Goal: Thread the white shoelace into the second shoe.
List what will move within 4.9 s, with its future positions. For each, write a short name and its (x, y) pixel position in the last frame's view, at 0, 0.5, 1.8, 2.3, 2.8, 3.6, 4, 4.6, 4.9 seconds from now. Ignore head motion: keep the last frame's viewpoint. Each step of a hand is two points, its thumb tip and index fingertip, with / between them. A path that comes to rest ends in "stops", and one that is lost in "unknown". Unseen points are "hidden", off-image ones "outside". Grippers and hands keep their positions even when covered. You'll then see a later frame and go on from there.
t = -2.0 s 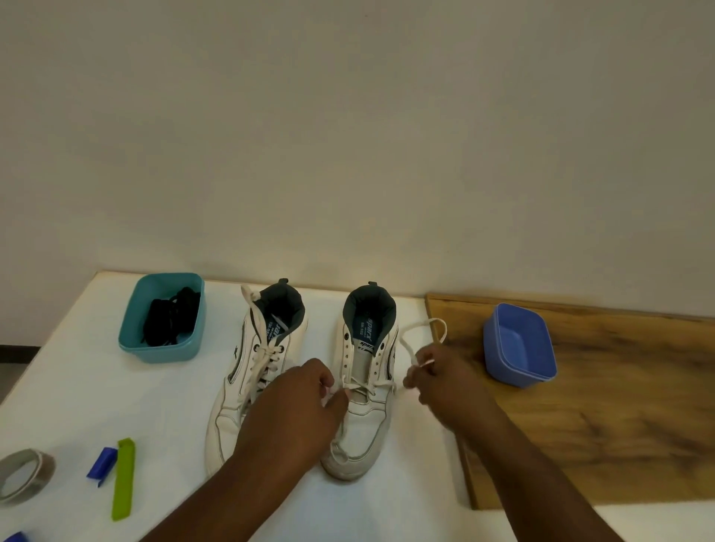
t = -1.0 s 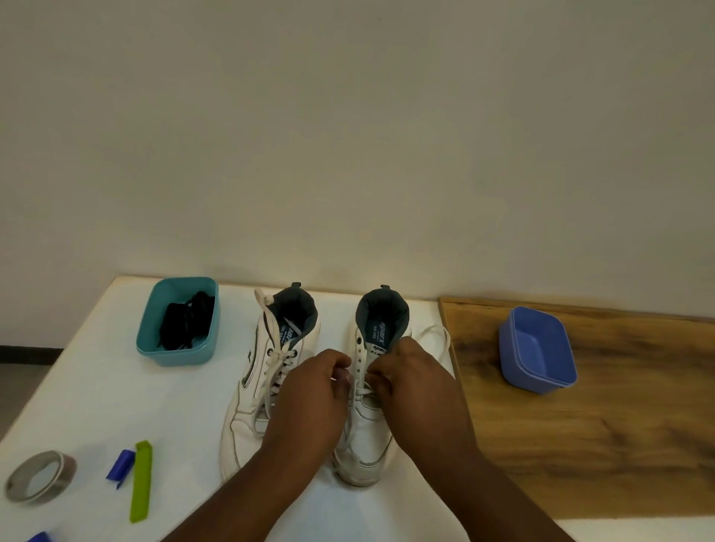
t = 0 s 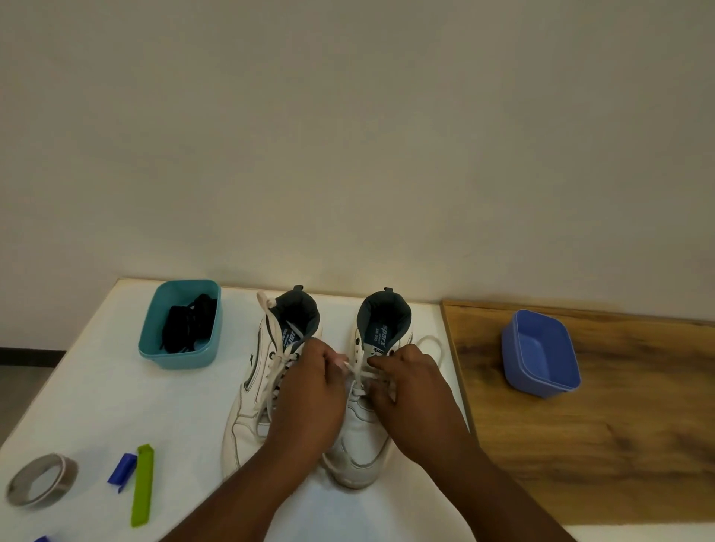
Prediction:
white sneaker with dark lining: (369, 397) (372, 394) (380, 395) stops
white shoelace: (357, 372) (357, 380) (341, 348) (377, 328) (409, 320) (371, 409) (371, 398) (407, 380) (373, 402)
left hand: (334, 353)/(338, 361) (341, 350)/(347, 354) (309, 315)/(322, 325) (339, 348)/(338, 341) (405, 358)/(399, 335) (344, 326)/(372, 370) (362, 340)/(385, 400) (365, 404)/(334, 426) (368, 349)/(369, 320)
right hand: (370, 379)/(365, 357) (366, 381)/(373, 357) (368, 388)/(373, 358) (408, 333)/(397, 341) (431, 341)/(439, 312) (368, 397)/(351, 395) (373, 383)/(362, 377) (452, 330)/(450, 318) (389, 375)/(374, 329)

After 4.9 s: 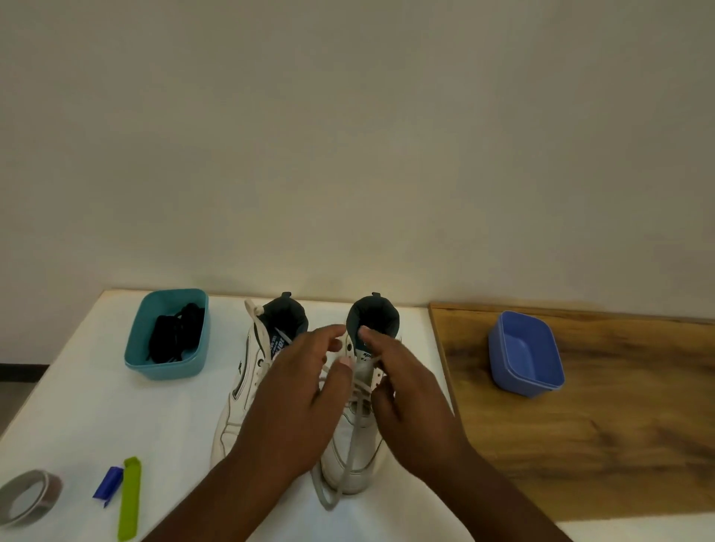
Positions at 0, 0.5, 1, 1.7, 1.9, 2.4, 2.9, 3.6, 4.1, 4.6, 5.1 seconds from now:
white sneaker with dark lining: (361, 400) (361, 400) (366, 400) (376, 401) (379, 401) (382, 402) (370, 396) (366, 394) (367, 394) (364, 397) (370, 393)
white shoelace: (357, 408) (348, 422) (348, 406) (374, 388) (377, 386) (384, 389) (394, 374) (393, 379) (444, 351) (394, 384) (395, 379)
left hand: (350, 356)/(353, 327) (343, 363)/(350, 376) (351, 370)/(358, 373) (356, 387)/(362, 378) (359, 385)/(366, 378) (378, 377)/(376, 369) (390, 402)/(369, 364) (386, 401)/(365, 356) (387, 400)/(368, 344) (388, 401)/(364, 336) (386, 396)/(353, 338)
right hand: (374, 381)/(358, 336) (364, 374)/(352, 350) (385, 366)/(366, 346) (390, 383)/(377, 373) (391, 384)/(376, 361) (394, 379)/(393, 390) (409, 346)/(415, 329) (388, 369)/(407, 381) (532, 313)/(505, 324) (386, 360)/(400, 371) (403, 363)/(405, 381)

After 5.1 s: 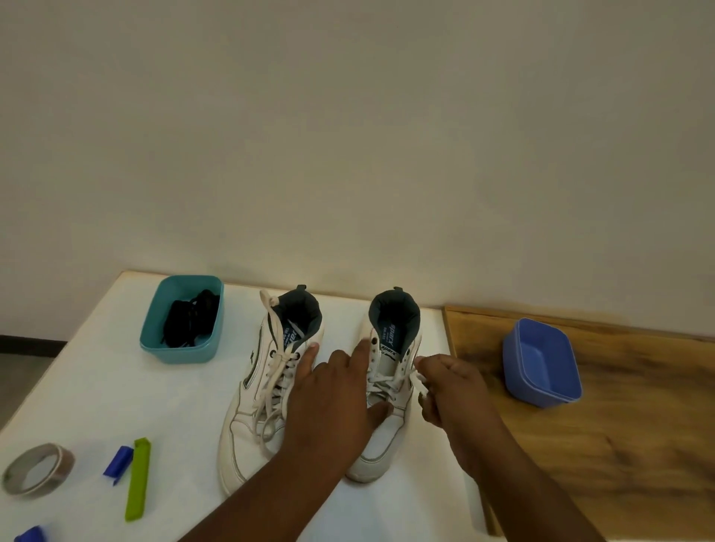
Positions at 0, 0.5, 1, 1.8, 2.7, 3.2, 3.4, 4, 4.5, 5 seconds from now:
white sneaker with dark lining: (384, 391) (388, 391) (388, 391) (388, 391) (388, 391) (388, 391) (386, 392) (391, 408) (387, 416) (384, 416)
white shoelace: (408, 378) (364, 376) (340, 387) (339, 371) (377, 372) (365, 376) (370, 379) (378, 399) (387, 395) (387, 396)
left hand: (399, 394)/(367, 334) (356, 325)/(377, 314) (317, 326)/(331, 297) (285, 333)/(288, 308) (369, 345)/(360, 338) (335, 349)/(360, 357) (355, 361)/(371, 361) (370, 372)/(371, 367) stops
right hand: (417, 363)/(418, 381) (413, 366)/(410, 361) (339, 417)/(324, 429) (386, 370)/(394, 400) (378, 357)/(376, 353) (421, 367)/(399, 328) (403, 369)/(388, 360) (383, 361)/(395, 355) (407, 376)/(391, 376) (394, 381)/(385, 378)

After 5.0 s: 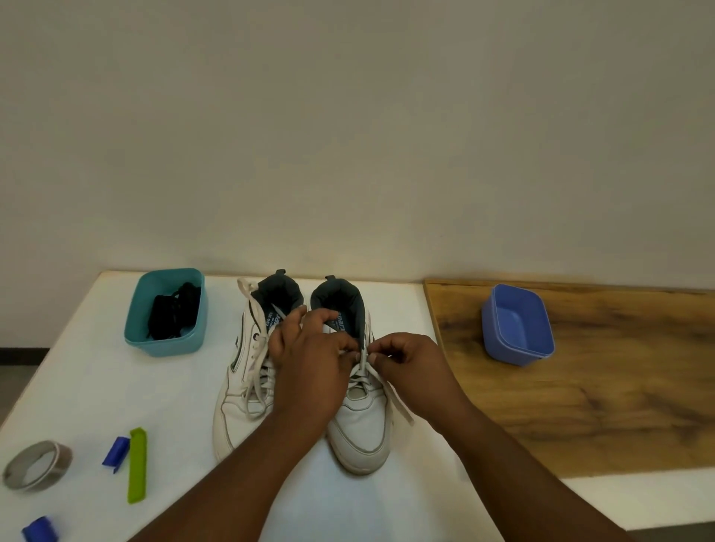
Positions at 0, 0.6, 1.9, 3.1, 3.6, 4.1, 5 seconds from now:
white sneaker with dark lining: (355, 381) (356, 373) (344, 372) (329, 375) stops
white shoelace: (369, 369) (377, 348) (371, 353) (359, 332) (359, 347) (403, 397) (335, 355)
left hand: (353, 351)/(355, 345) (379, 380)/(356, 328) (363, 377)/(351, 318) (336, 300)/(371, 327) (356, 338)/(366, 337) (371, 442)/(382, 441) (321, 330)/(329, 350)
right hand: (374, 355)/(366, 352) (405, 329)/(393, 336) (377, 340)/(376, 343) (336, 383)/(329, 383) (371, 315)/(344, 338) (423, 307)/(403, 300) (334, 351)/(329, 356)

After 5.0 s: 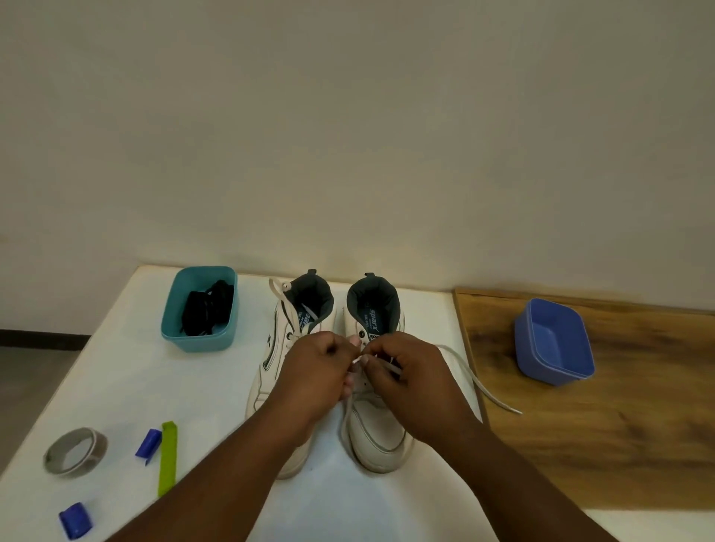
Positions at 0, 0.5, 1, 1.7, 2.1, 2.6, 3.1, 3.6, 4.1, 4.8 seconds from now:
white sneaker with dark lining: (373, 382) (373, 382) (376, 378) (370, 380) (375, 377) (379, 383) (384, 368) (380, 361) stops
white shoelace: (369, 361) (371, 357) (378, 361) (364, 359) (368, 364) (383, 374) (387, 361) (384, 355) (374, 343) (329, 322)
left hand: (356, 335)/(362, 355) (370, 344)/(370, 355) (357, 349)/(354, 333) (362, 352)/(362, 346) (298, 301)/(309, 298) (362, 367)/(361, 372) (362, 368)/(362, 370) (357, 380)/(351, 371) (303, 283)/(323, 292) (245, 255)/(255, 271)
right hand: (368, 357)/(362, 362) (375, 355)/(364, 350) (389, 341)/(389, 344) (374, 350)/(364, 347) (360, 358)/(369, 341) (381, 473)/(401, 387) (357, 441)/(405, 414) (370, 432)/(404, 449) (423, 332)/(407, 327) (386, 356)/(380, 328)

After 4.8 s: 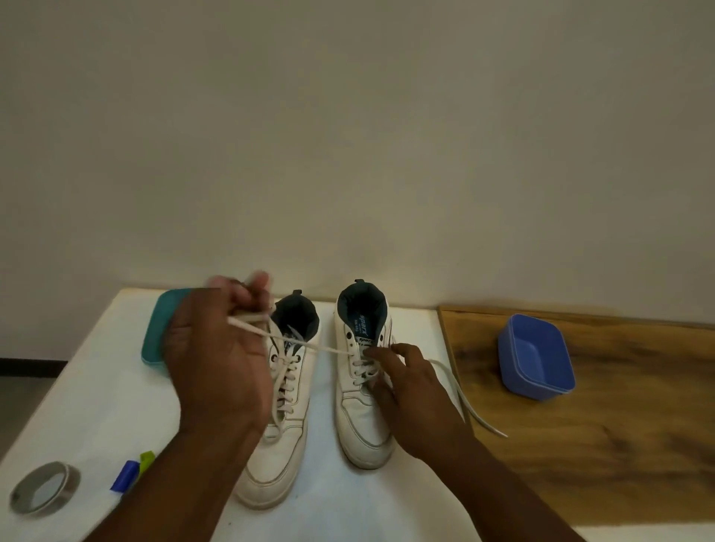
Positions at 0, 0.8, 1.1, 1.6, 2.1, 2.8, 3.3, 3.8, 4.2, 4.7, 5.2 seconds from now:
white shoelace: (313, 345) (348, 355) (354, 359) (394, 354) (400, 371) (383, 417) (349, 363) (345, 359) (371, 356) (357, 369) (360, 370)
left hand: (228, 279)/(238, 296) (333, 331)/(330, 321) (332, 365)/(322, 350) (316, 363)/(314, 323) (394, 375)/(387, 375) (375, 368)/(396, 383) (335, 338)/(352, 324) (331, 337)/(345, 318) (333, 344)/(325, 312) (341, 354)/(337, 329) (347, 355)/(347, 333)
right hand: (372, 376)/(366, 348) (360, 384)/(374, 340) (363, 382)/(394, 323) (481, 323)/(466, 353) (402, 332)/(404, 354) (371, 371)/(371, 310) (346, 364)/(335, 346) (345, 359)/(338, 354) (382, 345)/(379, 340) (366, 354)/(361, 353) (362, 360)/(356, 354)

